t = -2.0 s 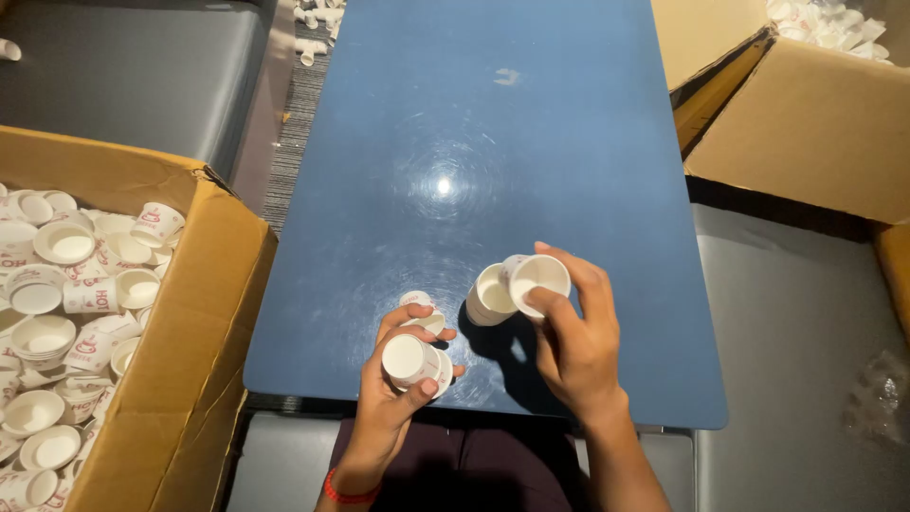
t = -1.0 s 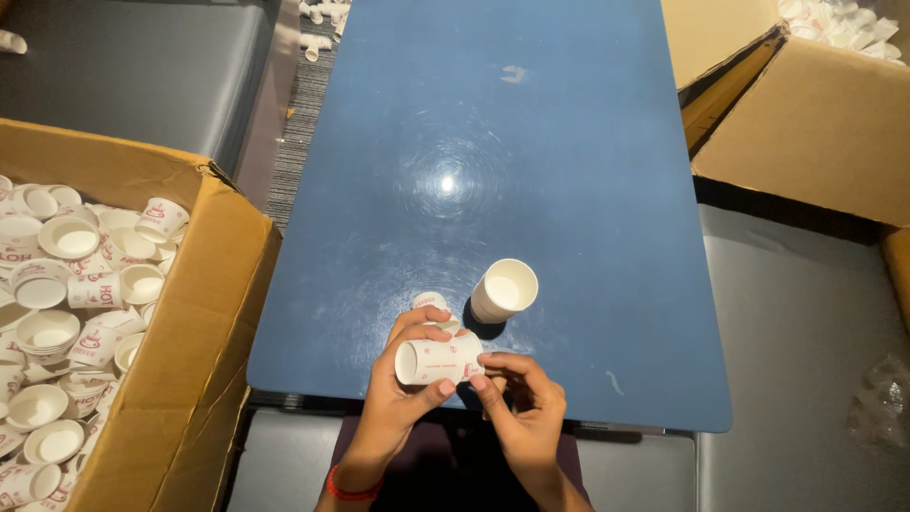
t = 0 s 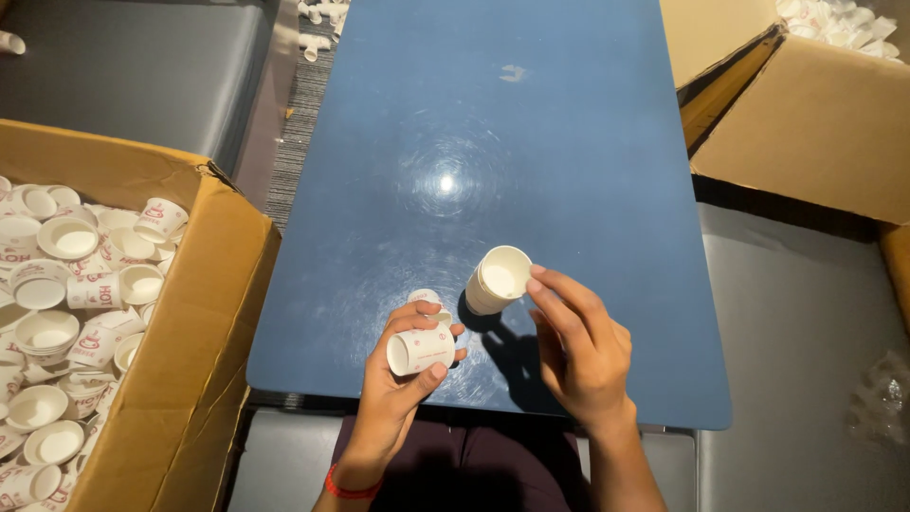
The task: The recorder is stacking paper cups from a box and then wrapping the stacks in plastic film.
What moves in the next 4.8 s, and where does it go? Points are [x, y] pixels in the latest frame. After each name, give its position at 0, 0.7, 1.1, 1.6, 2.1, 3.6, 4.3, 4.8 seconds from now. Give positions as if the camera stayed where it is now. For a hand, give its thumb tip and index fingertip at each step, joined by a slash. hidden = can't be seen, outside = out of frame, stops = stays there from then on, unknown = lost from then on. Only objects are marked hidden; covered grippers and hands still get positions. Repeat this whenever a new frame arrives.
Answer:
handful of paper cups: [421, 341] [438, 339] [418, 335] [420, 337] [426, 318] hidden hidden hidden
white paper cup: hidden [455, 363] [583, 306] [507, 273] hidden hidden hidden hidden
white paper cup: hidden hidden [415, 348] [422, 348] [550, 295] hidden hidden hidden
white paper cup: hidden hidden hidden hidden hidden [472, 360] [511, 347] [495, 262]
left hand: [447, 365]/[440, 327] [462, 400]/[462, 337] [418, 369]/[436, 316] [428, 370]/[441, 318] [452, 370]/[447, 316] [471, 387]/[471, 337] [459, 381]/[456, 333] [273, 458]/[267, 423]
right hand: [537, 302]/[535, 280] [472, 385]/[470, 377] [587, 329]/[597, 325] [524, 335]/[518, 319] [562, 341]/[555, 311] [496, 345]/[494, 333] [532, 371]/[536, 365] [537, 282]/[520, 274]

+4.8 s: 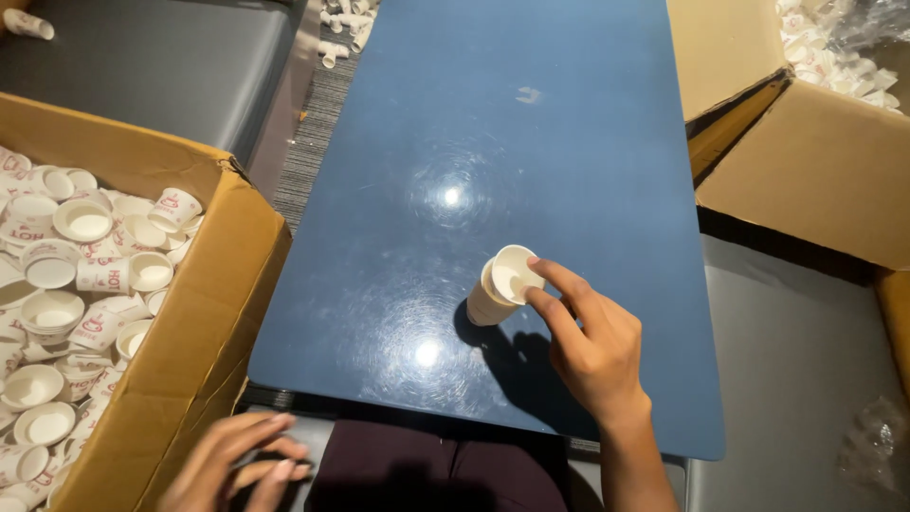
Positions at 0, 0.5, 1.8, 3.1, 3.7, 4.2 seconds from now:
handful of paper cups: hidden hidden [407, 434] [436, 319] [429, 320] [435, 324]
white paper cup: hidden hidden hidden [463, 341] [574, 289] [520, 281]
left hand: [279, 454]/[276, 419] [96, 395]/[92, 339] outside/[426, 489] [464, 361]/[458, 312] [466, 346]/[456, 309] [466, 346]/[455, 307]
right hand: [553, 296]/[537, 287] [579, 321]/[570, 304] [497, 437]/[501, 382] [460, 374]/[461, 349] [563, 329]/[574, 316] [522, 362]/[520, 349]

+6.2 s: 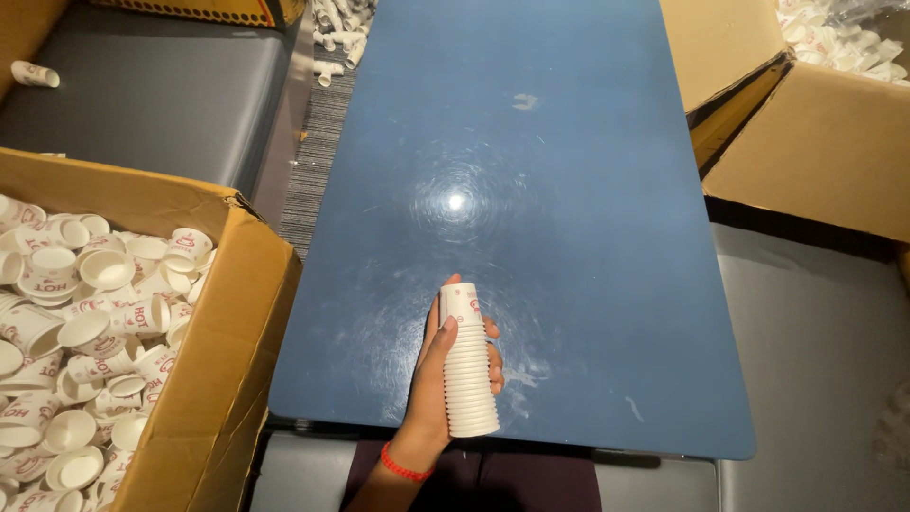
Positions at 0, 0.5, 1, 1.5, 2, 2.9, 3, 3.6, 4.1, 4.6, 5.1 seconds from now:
tall stack of paper cups: [466, 360] [461, 364] [463, 360] [463, 367] [649, 420] [560, 449] [556, 444] [558, 435] [552, 440] [557, 451] [549, 444]
clear plastic sleeve: hidden hidden hidden [503, 308] [503, 308] [516, 288] [520, 285] [542, 303] [527, 310] [523, 307] [522, 305]
left hand: [452, 317]/[458, 276] [452, 322]/[454, 278] [453, 321]/[453, 276] [446, 330]/[443, 283] [528, 429]/[528, 397] [509, 383]/[533, 353] [516, 389]/[544, 361] [541, 431]/[578, 410] [525, 429]/[563, 411] [503, 439]/[547, 429] [489, 420]/[514, 403]

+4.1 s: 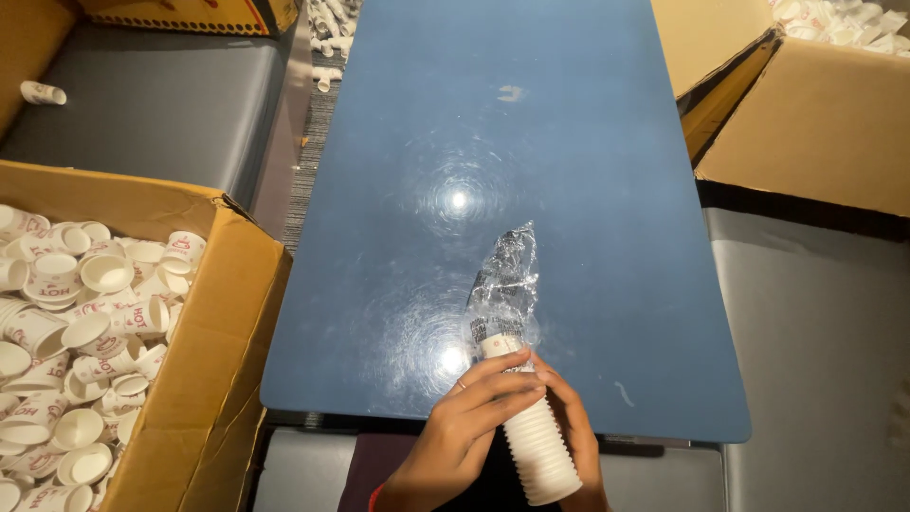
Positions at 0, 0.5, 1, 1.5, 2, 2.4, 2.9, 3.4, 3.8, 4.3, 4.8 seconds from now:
tall stack of paper cups: [529, 421] [529, 432] [522, 427] [531, 420] [526, 417] [527, 427] [528, 411] [528, 362] [528, 313] [523, 370] [534, 348]
clear plastic sleeve: [506, 296] [500, 292] [501, 291] [488, 291] [528, 313] [487, 306] [503, 299] [517, 322] [532, 329] [553, 375] [536, 352]
left hand: [508, 413]/[543, 394] [488, 424]/[529, 412] [476, 406]/[498, 388] [474, 406]/[495, 384] [484, 403]/[510, 373] [508, 413]/[522, 393] [526, 422]/[538, 396] [555, 460]/[565, 446] [579, 485]/[588, 475] [529, 397]/[536, 376] [532, 387]/[525, 360]
right hand: [525, 428]/[540, 372] [512, 425]/[524, 358] [514, 419]/[515, 354] [536, 426]/[514, 345] [544, 441]/[516, 345] [522, 415]/[514, 359] [542, 414]/[544, 367] [534, 409]/[566, 386] [541, 340]/[585, 330] [580, 384]/[580, 369] [519, 380]/[532, 366]

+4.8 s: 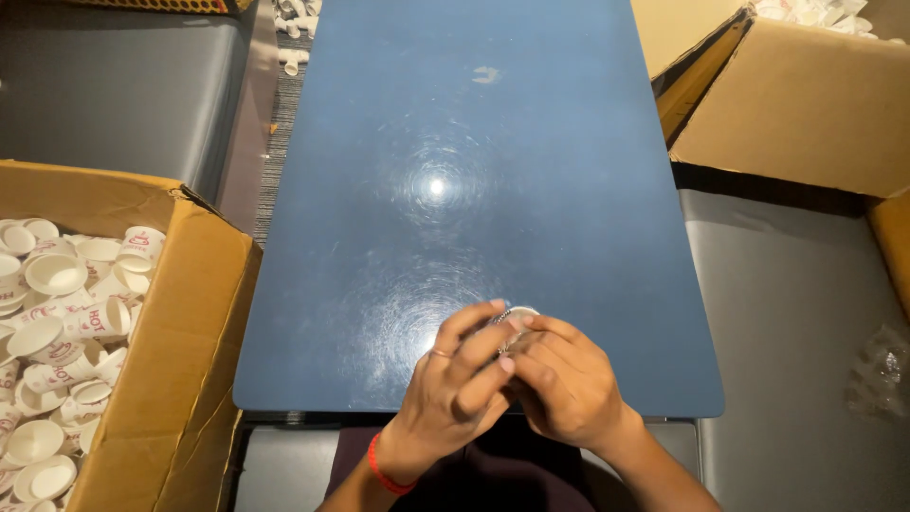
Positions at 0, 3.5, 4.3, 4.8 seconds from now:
right hand: [500, 366]/[513, 352] [534, 346]/[519, 319] [535, 353]/[523, 326] [512, 362]/[512, 305]

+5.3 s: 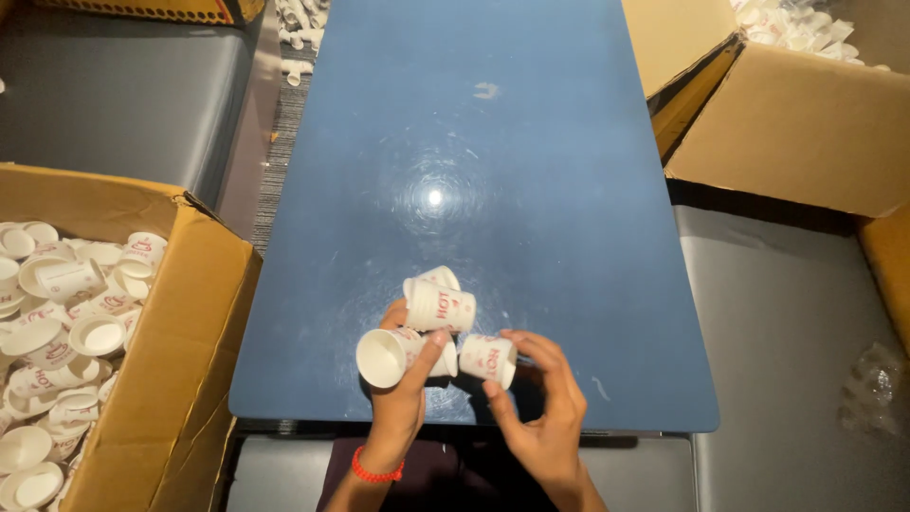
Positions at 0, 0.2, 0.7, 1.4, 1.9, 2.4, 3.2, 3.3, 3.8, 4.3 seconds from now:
handful of paper cups: [412, 338] [384, 337] [419, 396] [387, 359] [383, 359] [386, 359] [408, 395] [404, 390] [400, 373] [390, 356]
white paper cup: [488, 360] [496, 313] [473, 318] stops
white paper cup: [437, 280] [411, 274] [491, 360] [467, 361] [543, 303] [504, 307] [479, 318] stops
short stack of paper cups: [441, 307] [408, 302] [466, 399] [408, 323] [402, 321] [408, 322] [469, 397] [477, 397] [455, 353] [447, 338]
left hand: [439, 338]/[426, 310] [414, 331]/[396, 295] [433, 422]/[459, 364] [423, 356]/[403, 299] [417, 351]/[397, 294] [423, 349]/[402, 295] [452, 411]/[471, 360] [449, 402]/[464, 349] [443, 365]/[433, 315] [407, 343]/[408, 310]
right hand: [482, 381]/[508, 341] [500, 339]/[508, 315] [524, 351]/[510, 308] [473, 388]/[482, 361] [547, 326]/[550, 314] [515, 335]/[505, 314] [491, 395]/[475, 351] [495, 403]/[484, 370] [471, 384]/[469, 368] [511, 361]/[515, 352]

